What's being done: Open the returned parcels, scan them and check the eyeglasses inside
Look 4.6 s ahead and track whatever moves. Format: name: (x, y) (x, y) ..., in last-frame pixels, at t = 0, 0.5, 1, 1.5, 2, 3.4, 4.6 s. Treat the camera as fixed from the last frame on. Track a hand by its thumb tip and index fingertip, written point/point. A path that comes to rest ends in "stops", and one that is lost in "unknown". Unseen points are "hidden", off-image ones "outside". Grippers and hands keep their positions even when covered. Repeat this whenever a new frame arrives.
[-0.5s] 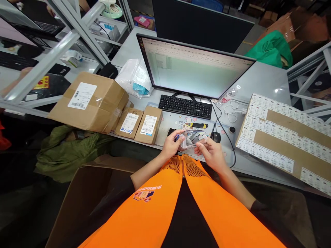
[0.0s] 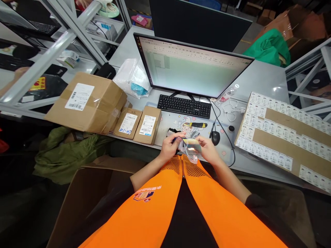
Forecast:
small clear plastic bag: (190, 148) (188, 152) (186, 150) (187, 148) (193, 149) (197, 148) (200, 136)
left hand: (181, 137)/(185, 136) (181, 141)/(185, 141) (182, 142)/(185, 139) (181, 142)/(185, 141) (185, 142)/(186, 142) (189, 145)/(191, 146) (197, 137)/(199, 134)
right hand: (191, 143)/(194, 145) (191, 142)/(191, 144) (192, 143)/(193, 146) (194, 141)/(194, 144) (197, 141)/(197, 145) (202, 145)/(202, 148) (205, 129)/(207, 133)

